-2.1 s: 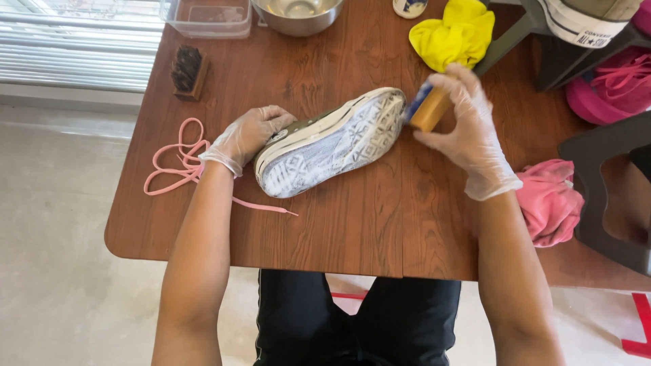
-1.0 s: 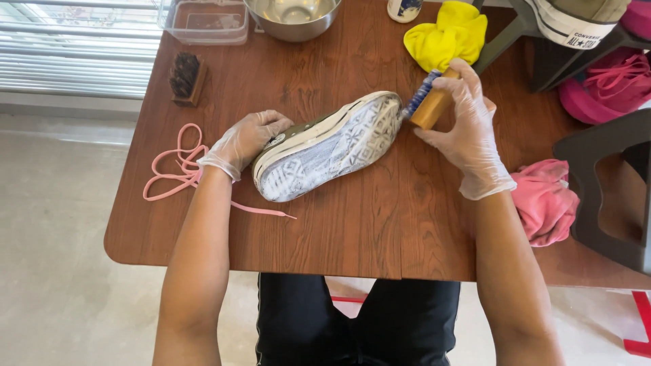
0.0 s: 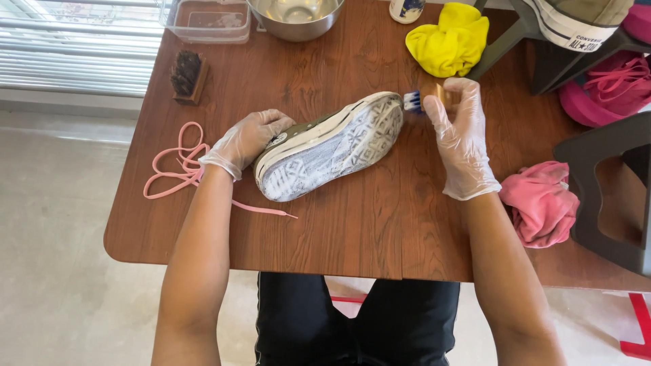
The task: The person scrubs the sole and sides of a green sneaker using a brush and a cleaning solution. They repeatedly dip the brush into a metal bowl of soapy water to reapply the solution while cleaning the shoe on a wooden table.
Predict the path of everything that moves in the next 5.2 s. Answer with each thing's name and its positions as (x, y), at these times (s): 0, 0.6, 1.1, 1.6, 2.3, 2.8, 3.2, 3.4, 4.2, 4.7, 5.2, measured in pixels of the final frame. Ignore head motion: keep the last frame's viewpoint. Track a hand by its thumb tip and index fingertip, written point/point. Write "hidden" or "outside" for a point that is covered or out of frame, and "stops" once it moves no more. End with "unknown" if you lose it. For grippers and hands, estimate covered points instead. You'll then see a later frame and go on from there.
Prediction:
wooden scrub brush with blue bristles: (429, 100) (404, 103) (362, 130) (355, 131) (365, 120) (379, 114) (391, 100) (394, 97) (420, 105) (415, 110) (426, 118)
right hand: (429, 97)/(448, 83) (393, 110)/(409, 88) (340, 156)/(358, 101) (329, 154)/(349, 104) (356, 143)/(372, 96) (361, 141)/(375, 94) (381, 113)/(397, 75) (382, 111)/(394, 75) (418, 104)/(423, 95) (410, 119)/(425, 99) (408, 135)/(428, 103)

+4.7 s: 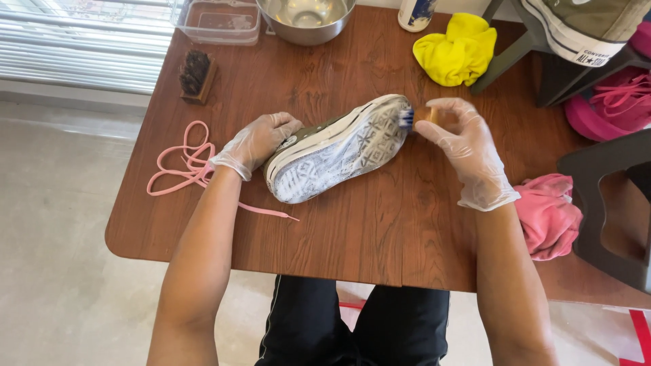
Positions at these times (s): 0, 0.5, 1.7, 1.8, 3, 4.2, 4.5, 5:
green high-top sneaker without laces: (337, 146) (338, 145) (337, 144) (337, 146) (334, 146) (346, 139) (351, 139) (355, 137)
wooden scrub brush with blue bristles: (421, 117) (432, 125) (439, 109) (434, 113) (418, 108) (359, 140) (365, 139) (343, 154)
left hand: (298, 126)/(304, 132) (298, 126)/(304, 131) (297, 125)/(303, 131) (298, 125)/(303, 131) (298, 124)/(303, 129) (305, 117)/(306, 119) (309, 117)/(310, 119) (313, 115)/(314, 117)
right hand: (416, 126)/(432, 107) (413, 142)/(434, 111) (419, 122)/(444, 95) (411, 126)/(434, 97) (398, 121)/(432, 109) (340, 163)/(371, 146) (338, 160)/(374, 143) (318, 182)/(356, 159)

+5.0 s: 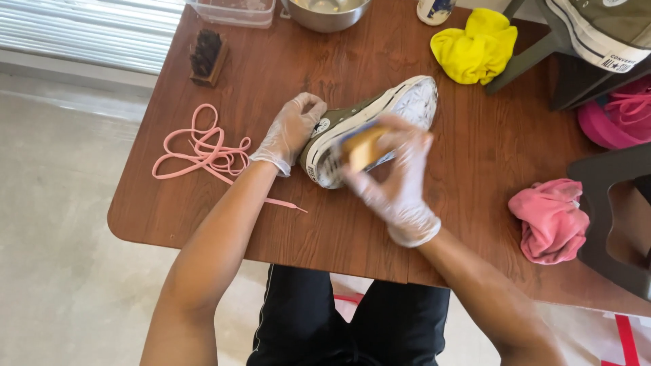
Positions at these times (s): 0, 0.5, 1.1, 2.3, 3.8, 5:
green high-top sneaker without laces: (368, 130) (368, 131) (368, 129) (363, 129) (347, 141) (350, 136)
wooden scrub brush with blue bristles: (363, 146) (352, 155) (383, 132) (361, 167) (439, 108) (391, 144)
left hand: (328, 104)/(328, 107) (328, 105)/(327, 108) (328, 105)/(329, 109) (324, 105)/(322, 107) (313, 113)/(313, 119) (312, 113)/(312, 118)
right hand: (336, 174)/(376, 152) (325, 189)/(364, 162) (357, 157)/(393, 138) (341, 197)/(373, 170) (416, 124)/(450, 114) (375, 172)/(401, 154)

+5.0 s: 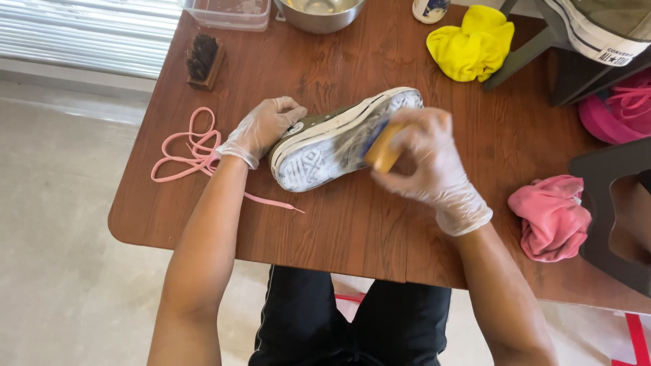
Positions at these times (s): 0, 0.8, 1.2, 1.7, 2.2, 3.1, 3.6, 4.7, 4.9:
wooden scrub brush with blue bristles: (384, 143) (433, 92) (465, 89) (440, 104) (440, 104) (440, 103) (447, 110) (433, 102) (401, 113)
right hand: (369, 172)/(394, 153) (425, 96)/(450, 85) (484, 80)/(479, 79) (447, 93)/(450, 91) (448, 95)/(449, 91) (436, 102)/(452, 90) (428, 122)/(453, 95) (420, 108)/(446, 105) (386, 134)/(415, 115)

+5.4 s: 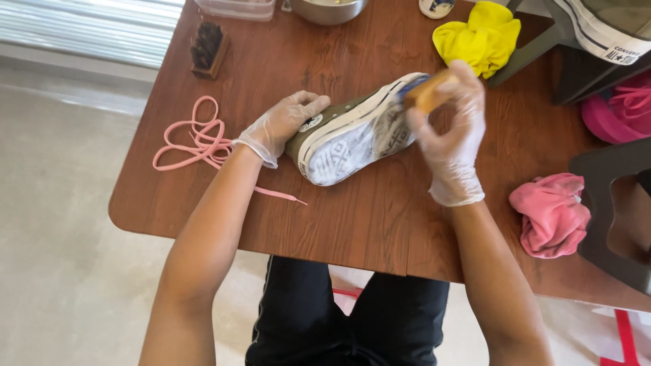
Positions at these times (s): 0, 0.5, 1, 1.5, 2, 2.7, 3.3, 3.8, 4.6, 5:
green high-top sneaker without laces: (356, 128) (364, 134) (361, 139) (364, 141) stops
wooden scrub brush with blue bristles: (428, 91) (420, 94) (405, 87) (395, 86) (400, 77) (407, 83) (379, 93) (383, 91) (346, 119) (386, 90)
left hand: (329, 98)/(328, 106) (340, 112)/(343, 105) (348, 124)/(347, 106) (352, 126)/(350, 108) (345, 114)/(346, 106) (347, 114)/(348, 107) (346, 118)/(348, 109) (345, 118)/(348, 109) (343, 120)/(349, 115) (347, 117)/(349, 111)
right hand: (417, 108)/(436, 90) (401, 118)/(417, 90) (379, 120)/(394, 87) (373, 117)/(384, 91) (378, 106)/(391, 81) (379, 105)/(385, 65) (359, 122)/(352, 90) (357, 118)/(353, 87) (323, 150)/(317, 123) (356, 125)/(357, 87)

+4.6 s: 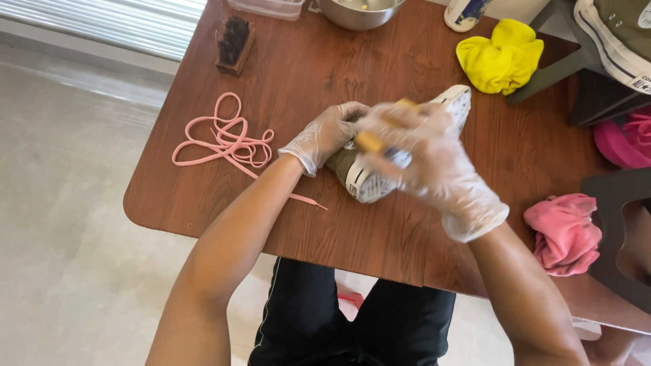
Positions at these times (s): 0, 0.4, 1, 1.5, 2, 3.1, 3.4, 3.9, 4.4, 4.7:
wooden scrub brush with blue bristles: (386, 128) (425, 102) (468, 75) (471, 80) (423, 108) (420, 115) (394, 134) (422, 118) (443, 107) (443, 112)
right hand: (358, 158)/(356, 131) (389, 134)/(394, 97) (434, 100)/(443, 68) (437, 103)/(446, 72) (400, 135)/(399, 98) (388, 136)/(396, 107) (369, 164)/(368, 133) (391, 147)/(399, 115) (417, 136)/(418, 109) (419, 141)/(418, 117)

